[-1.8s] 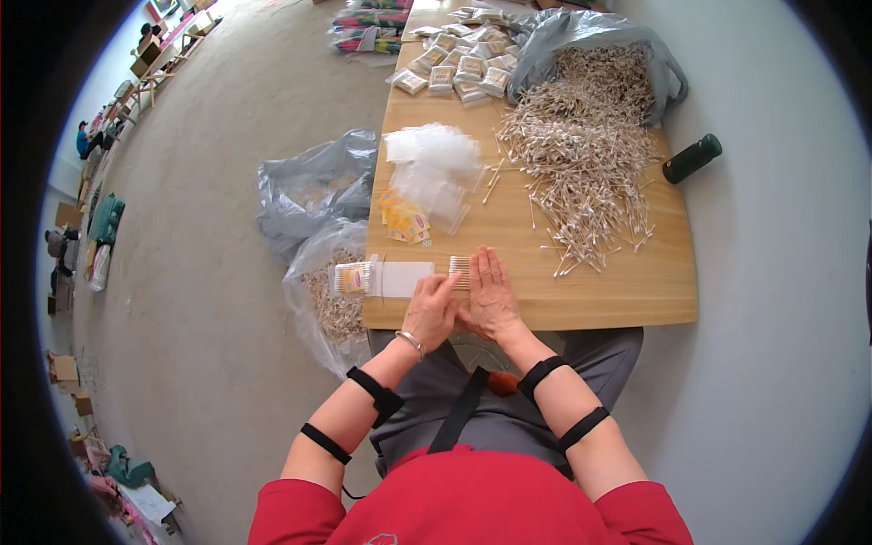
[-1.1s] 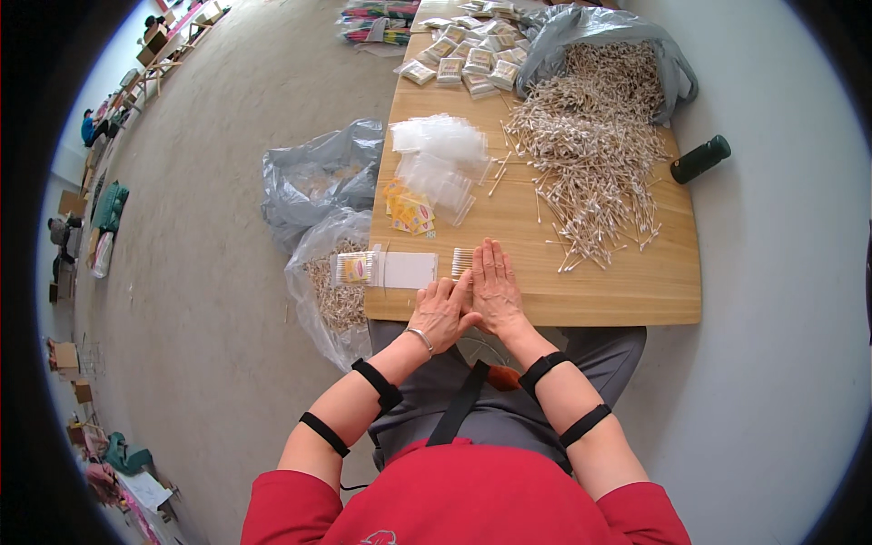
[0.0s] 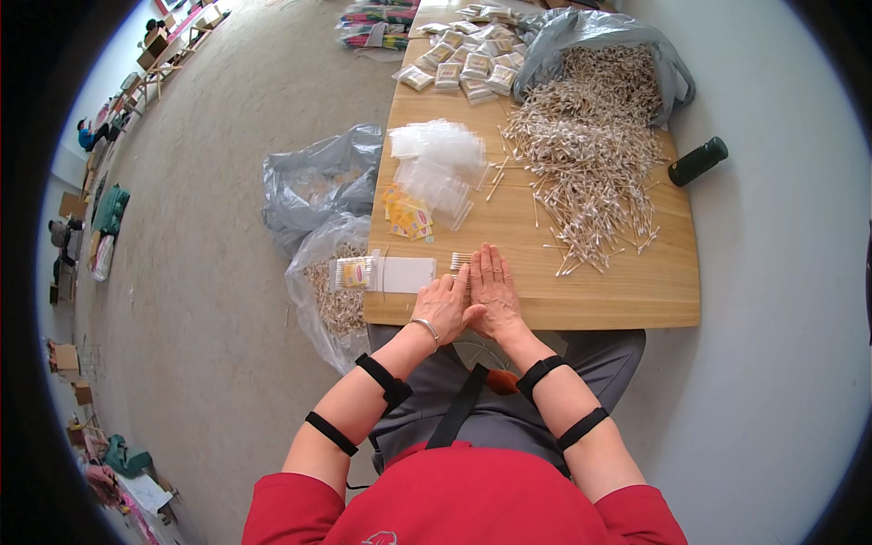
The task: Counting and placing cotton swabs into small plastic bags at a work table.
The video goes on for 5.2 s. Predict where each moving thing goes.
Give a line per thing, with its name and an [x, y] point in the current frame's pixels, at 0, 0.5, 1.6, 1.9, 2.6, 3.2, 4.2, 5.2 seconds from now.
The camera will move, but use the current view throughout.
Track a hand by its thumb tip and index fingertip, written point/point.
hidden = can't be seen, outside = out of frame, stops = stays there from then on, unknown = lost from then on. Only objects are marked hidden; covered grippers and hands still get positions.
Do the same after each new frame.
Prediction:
small bunch of cotton swabs: [463, 263] [464, 263] [465, 270] [467, 273] [410, 274] [403, 276] [381, 274] hidden
left hand: [481, 308]/[464, 263] [483, 302]/[462, 261] [460, 296]/[459, 257] [462, 279]/[456, 254] [388, 255]/[396, 240] [385, 259]/[393, 241] [350, 258]/[358, 248] [338, 253]/[358, 245]
right hand: [465, 300]/[479, 252] [461, 304]/[479, 251] [459, 306]/[477, 260] [458, 309]/[480, 261] [401, 302]/[422, 259] [401, 304]/[418, 259] [381, 306]/[397, 259] unknown

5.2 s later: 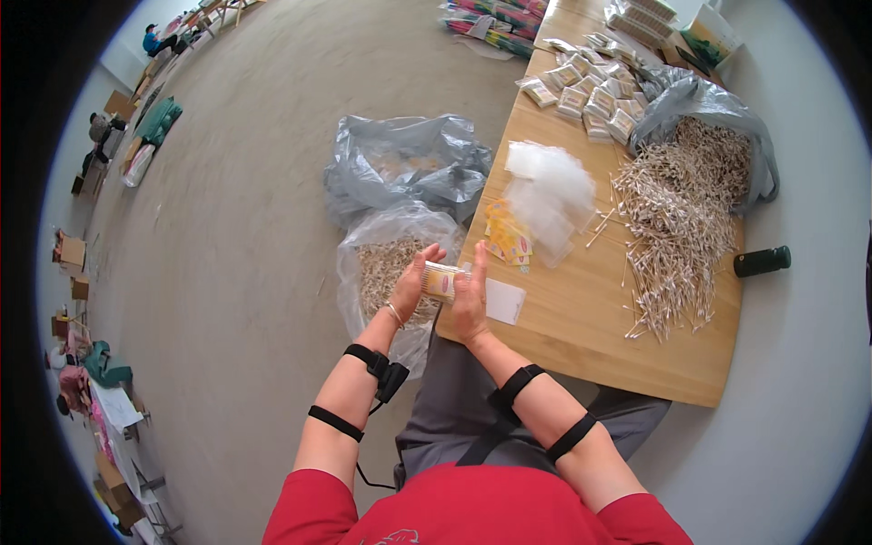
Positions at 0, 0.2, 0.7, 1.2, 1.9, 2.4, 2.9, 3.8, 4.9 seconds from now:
small swab bag with yellow label: [440, 281] [438, 281] [433, 277] [425, 275] [426, 276] [433, 275] [429, 276] [427, 269] [502, 320]
left hand: [418, 250]/[436, 246] [421, 253]/[436, 247] [424, 279]/[429, 282] [428, 270]/[433, 267] [438, 277]/[437, 271] [426, 285]/[431, 280] [431, 283]/[433, 277] [442, 263]/[445, 268] [504, 301]/[510, 305]

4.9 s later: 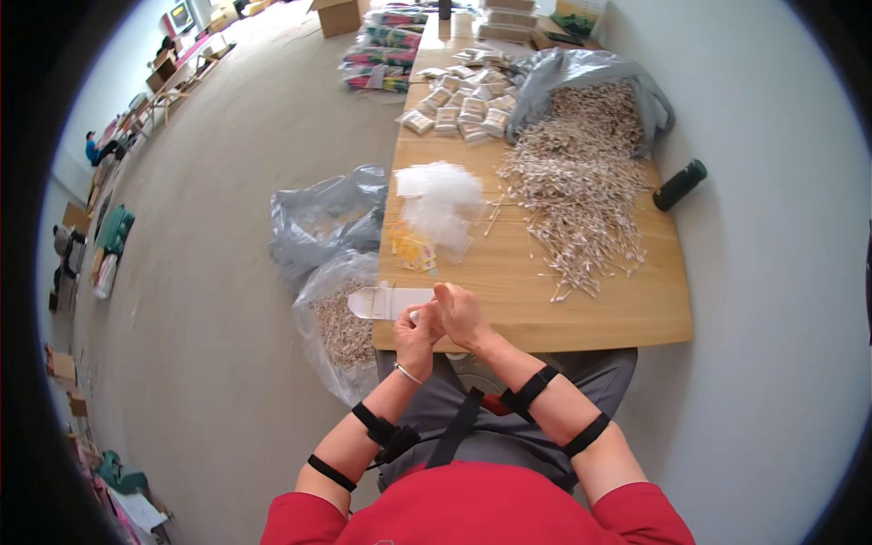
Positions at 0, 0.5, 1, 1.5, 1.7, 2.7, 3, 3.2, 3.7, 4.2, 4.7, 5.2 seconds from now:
small swab bag with yellow label: [420, 317] [490, 365] [482, 346] [482, 340] [483, 340] [492, 341] [492, 336] [493, 338] [493, 336] [496, 336] [497, 327] [498, 327]
left hand: [418, 301]/[426, 304] [502, 368]/[508, 351] [500, 351]/[506, 352] unknown
right hand: [436, 283]/[439, 300] [472, 335]/[468, 333] [495, 342]/[489, 329] [496, 339]/[497, 331] [499, 338]/[499, 333] [504, 357]/[500, 323] [514, 345]/[514, 329] [515, 340]/[518, 333] [516, 340]/[518, 331] [521, 340]/[523, 336] [511, 332]/[509, 319] [506, 321]/[507, 323]

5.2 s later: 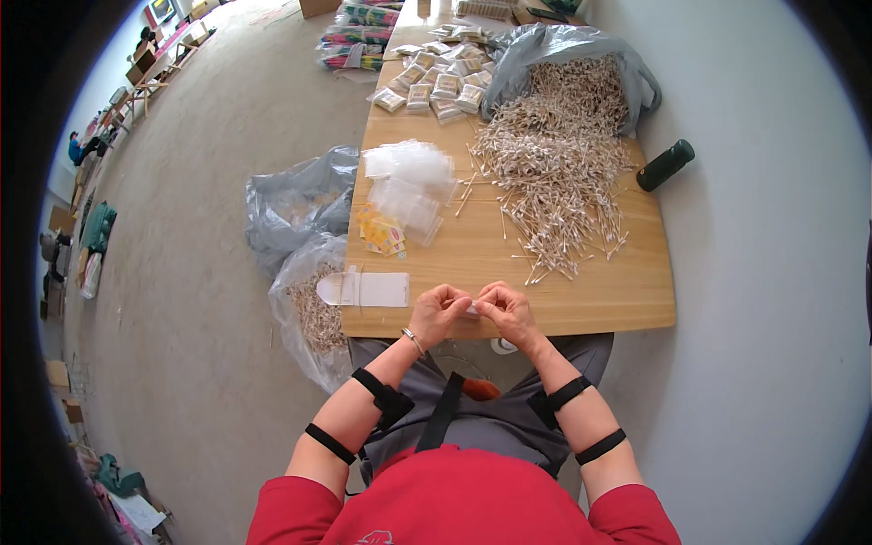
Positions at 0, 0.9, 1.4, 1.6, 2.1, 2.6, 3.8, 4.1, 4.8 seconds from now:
left hand: [467, 300]/[466, 300] [452, 317]/[461, 309] [459, 312]/[459, 300] [462, 312]/[461, 306] [456, 305]/[454, 300] [453, 304]/[452, 300] [451, 308]/[458, 302] [447, 308]/[456, 298] [450, 290]/[451, 296]
right hand: [478, 305]/[480, 307] [483, 316]/[479, 305] [478, 315]/[473, 300] [475, 313]/[472, 307] [465, 308]/[467, 299] [471, 306]/[474, 302] [483, 309]/[476, 301] [480, 306]/[474, 300] [462, 290]/[462, 299]

